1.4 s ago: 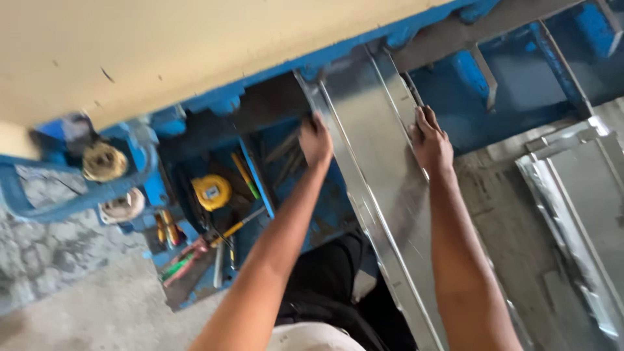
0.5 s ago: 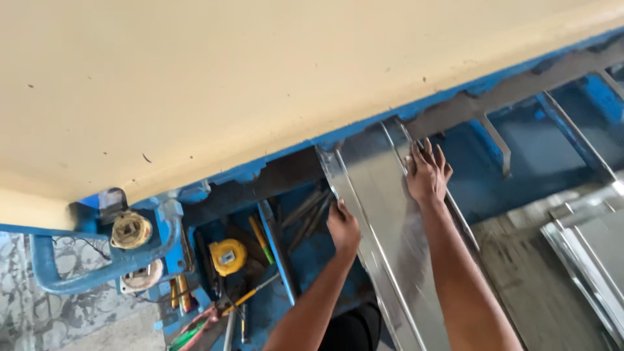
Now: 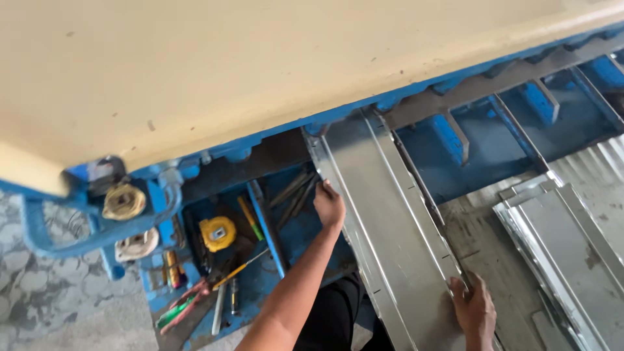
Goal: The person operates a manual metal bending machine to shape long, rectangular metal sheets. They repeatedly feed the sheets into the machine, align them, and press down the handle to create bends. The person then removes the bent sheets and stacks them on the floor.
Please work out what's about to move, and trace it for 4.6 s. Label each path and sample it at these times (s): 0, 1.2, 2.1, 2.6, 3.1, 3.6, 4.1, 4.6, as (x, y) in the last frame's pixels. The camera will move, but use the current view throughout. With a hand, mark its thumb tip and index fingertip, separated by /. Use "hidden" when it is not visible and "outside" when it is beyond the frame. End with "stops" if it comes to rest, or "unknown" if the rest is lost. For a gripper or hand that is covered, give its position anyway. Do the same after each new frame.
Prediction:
long ribbed metal sheet: (390, 229) (412, 269) (416, 267) (396, 261) (385, 222) stops
left hand: (326, 181)/(329, 185) (310, 170)/(305, 177) (321, 161)/(312, 166) (321, 161)/(318, 173) (313, 148)/(314, 157) (311, 146)/(317, 162) (312, 143)/(318, 159) (310, 142)/(316, 157)
right hand: (455, 278)/(470, 270) (493, 349)/(517, 339) outside (476, 321)/(495, 312) (406, 184)/(413, 169) (407, 179)/(409, 167) (408, 175)/(408, 165) (407, 174)/(407, 162)

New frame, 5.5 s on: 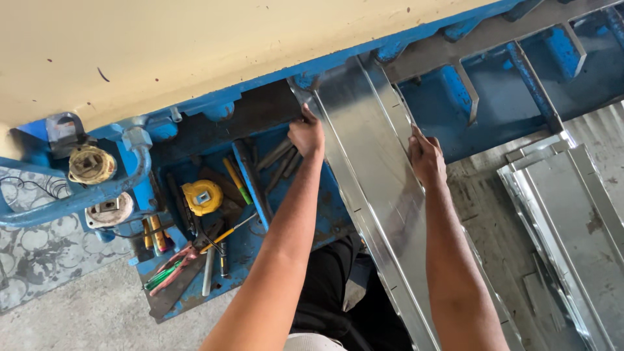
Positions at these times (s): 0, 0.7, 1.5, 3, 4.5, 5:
left hand: (306, 103)/(310, 124) (306, 104)/(312, 123) (306, 102)/(312, 122) (307, 102)/(311, 120) (300, 104)/(305, 121) (319, 138)/(307, 137)

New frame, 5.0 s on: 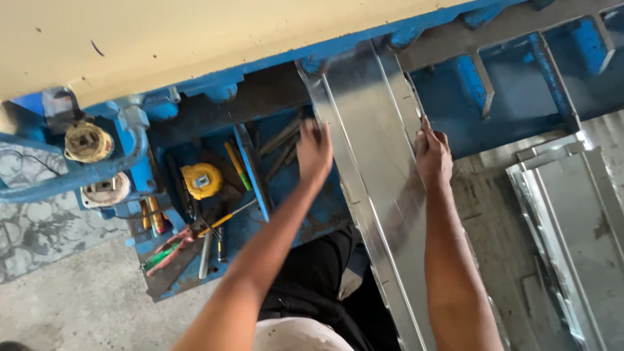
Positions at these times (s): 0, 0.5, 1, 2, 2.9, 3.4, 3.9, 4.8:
long ribbed metal sheet: (388, 190) (383, 182) (384, 166) (395, 183) (392, 189) (394, 190) (396, 181) (396, 180)
left hand: (326, 127)/(313, 126) (334, 146)/(335, 159) (326, 122)/(327, 129) (325, 107)/(326, 113) (319, 108)/(322, 108) (318, 106)/(320, 109) (320, 103)/(322, 107) (322, 101)/(322, 103)
right hand: (421, 133)/(424, 117) (408, 104)/(415, 87) (433, 139)/(457, 117) (445, 182)/(447, 171) (443, 180)/(444, 169) (442, 179)/(445, 167) (444, 176)/(446, 164) (446, 175)/(449, 163)

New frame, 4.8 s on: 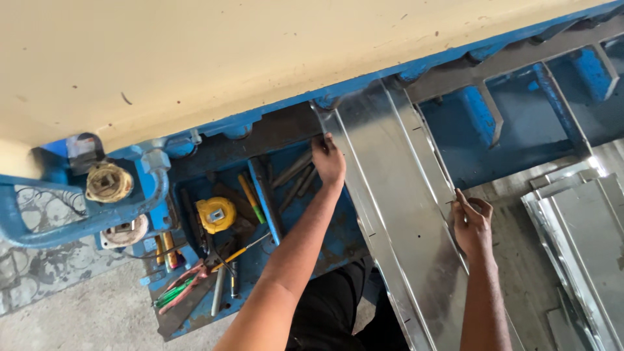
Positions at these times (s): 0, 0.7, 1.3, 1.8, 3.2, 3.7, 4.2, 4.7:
long ribbed metal sheet: (405, 210) (408, 216) (401, 208) (404, 203) (395, 198) (390, 195) stops
left hand: (328, 133)/(328, 134) (329, 130)/(329, 133) (329, 137)/(327, 143) (352, 199)/(351, 205) (325, 135)/(329, 139) stops
right hand: (455, 204)/(457, 192) (457, 205)/(459, 193) (449, 198)/(471, 181) (475, 257)/(487, 247) (445, 185)/(447, 175) (443, 186)/(445, 176) stops

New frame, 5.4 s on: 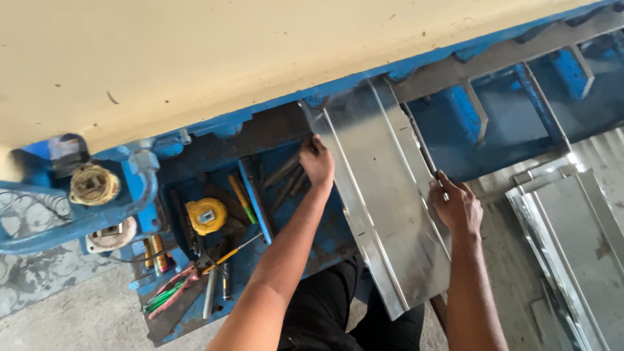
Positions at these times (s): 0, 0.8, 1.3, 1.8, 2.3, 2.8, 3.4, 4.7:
long ribbed metal sheet: (380, 195) (385, 196) (382, 196) (386, 197) (382, 197) (380, 196) (392, 204) (385, 202)
left hand: (315, 136)/(319, 139) (316, 135)/(319, 138) (314, 136)/(318, 139) (317, 135)/(320, 138) (314, 135)/(316, 136) (316, 134)/(318, 137) (323, 132)/(325, 137) (324, 149)/(327, 160)
right hand: (433, 184)/(440, 173) (461, 208)/(468, 196) (438, 207)/(444, 193) (441, 208)/(447, 195) (441, 206)/(447, 193) (439, 209)/(445, 198) (451, 203)/(458, 185) (432, 262)/(454, 219)

